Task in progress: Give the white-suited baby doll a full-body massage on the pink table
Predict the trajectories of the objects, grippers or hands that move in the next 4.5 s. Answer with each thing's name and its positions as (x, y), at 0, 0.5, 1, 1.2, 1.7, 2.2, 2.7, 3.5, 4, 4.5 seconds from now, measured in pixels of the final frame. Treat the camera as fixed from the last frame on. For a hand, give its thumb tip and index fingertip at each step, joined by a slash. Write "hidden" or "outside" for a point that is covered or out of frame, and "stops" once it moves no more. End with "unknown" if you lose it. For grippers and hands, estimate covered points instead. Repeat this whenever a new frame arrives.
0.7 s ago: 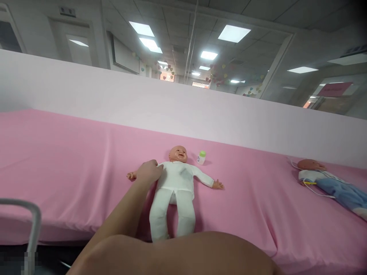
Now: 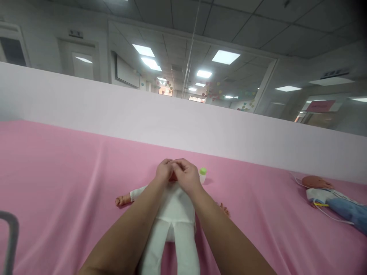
right hand: (173, 167)/(170, 163) (183, 167)/(183, 163) (184, 166)/(184, 162) (186, 169)/(185, 163) (183, 167)/(184, 163) (185, 170)/(186, 163) (185, 167)/(185, 163) (182, 168)/(185, 163) (185, 170)/(186, 164) (182, 167)/(185, 165)

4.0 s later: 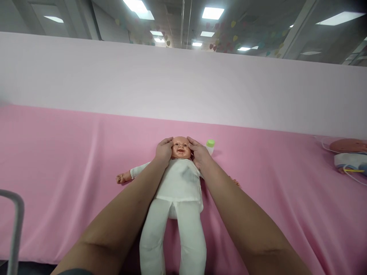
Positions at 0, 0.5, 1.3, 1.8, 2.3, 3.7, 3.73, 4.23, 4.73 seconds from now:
left hand: (175, 142)/(174, 139) (179, 142)/(175, 140) (179, 144)/(173, 139) (175, 142)/(174, 139) (178, 141)/(175, 140) (181, 148)/(173, 136) (180, 148)/(173, 136) (176, 146)/(171, 138) (179, 148)/(172, 137)
right hand: (187, 144)/(188, 137) (183, 142)/(186, 139) (181, 143)/(185, 138) (186, 144)/(187, 137) (185, 140)/(186, 138) (180, 150)/(189, 137) (180, 150)/(189, 137) (184, 147)/(187, 137) (180, 149)/(185, 137)

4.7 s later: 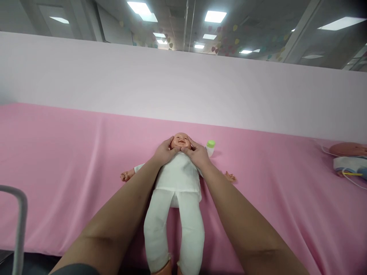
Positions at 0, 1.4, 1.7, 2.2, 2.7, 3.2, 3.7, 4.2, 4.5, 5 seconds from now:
left hand: (180, 147)/(173, 137) (180, 148)/(174, 138) (176, 143)/(173, 137) (180, 147)/(173, 138) (178, 146)/(173, 138) (176, 142)/(174, 138) (181, 147)/(173, 138) (176, 143)/(173, 138) (172, 140)/(173, 139) (180, 147)/(171, 138)

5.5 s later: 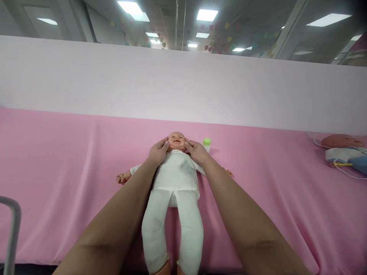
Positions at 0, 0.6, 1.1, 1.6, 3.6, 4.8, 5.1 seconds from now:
right hand: (183, 142)/(180, 141) (179, 148)/(181, 140) (184, 143)/(182, 140) (186, 142)/(184, 140) (208, 150)/(202, 139) (156, 219)/(157, 172) (145, 254)/(150, 180)

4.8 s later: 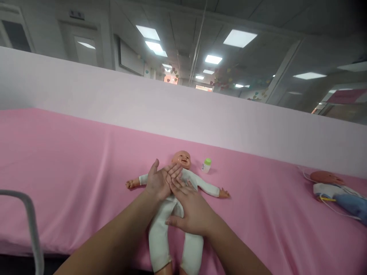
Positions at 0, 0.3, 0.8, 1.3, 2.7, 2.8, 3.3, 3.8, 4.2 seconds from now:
left hand: (159, 159)/(177, 161) (162, 160)/(181, 162) (162, 160)/(181, 163) (166, 162)/(185, 166) (162, 156)/(177, 160) (165, 158)/(178, 160) (181, 183)/(179, 174) (182, 196)/(181, 183) (181, 201)/(185, 188)
right hand: (165, 221)/(168, 181) (159, 245)/(164, 186) (168, 214)/(173, 177) (162, 228)/(168, 180) (164, 218)/(170, 180) (165, 220)/(170, 182) (186, 228)/(180, 194) (182, 204)/(181, 180) (191, 189)/(193, 175)

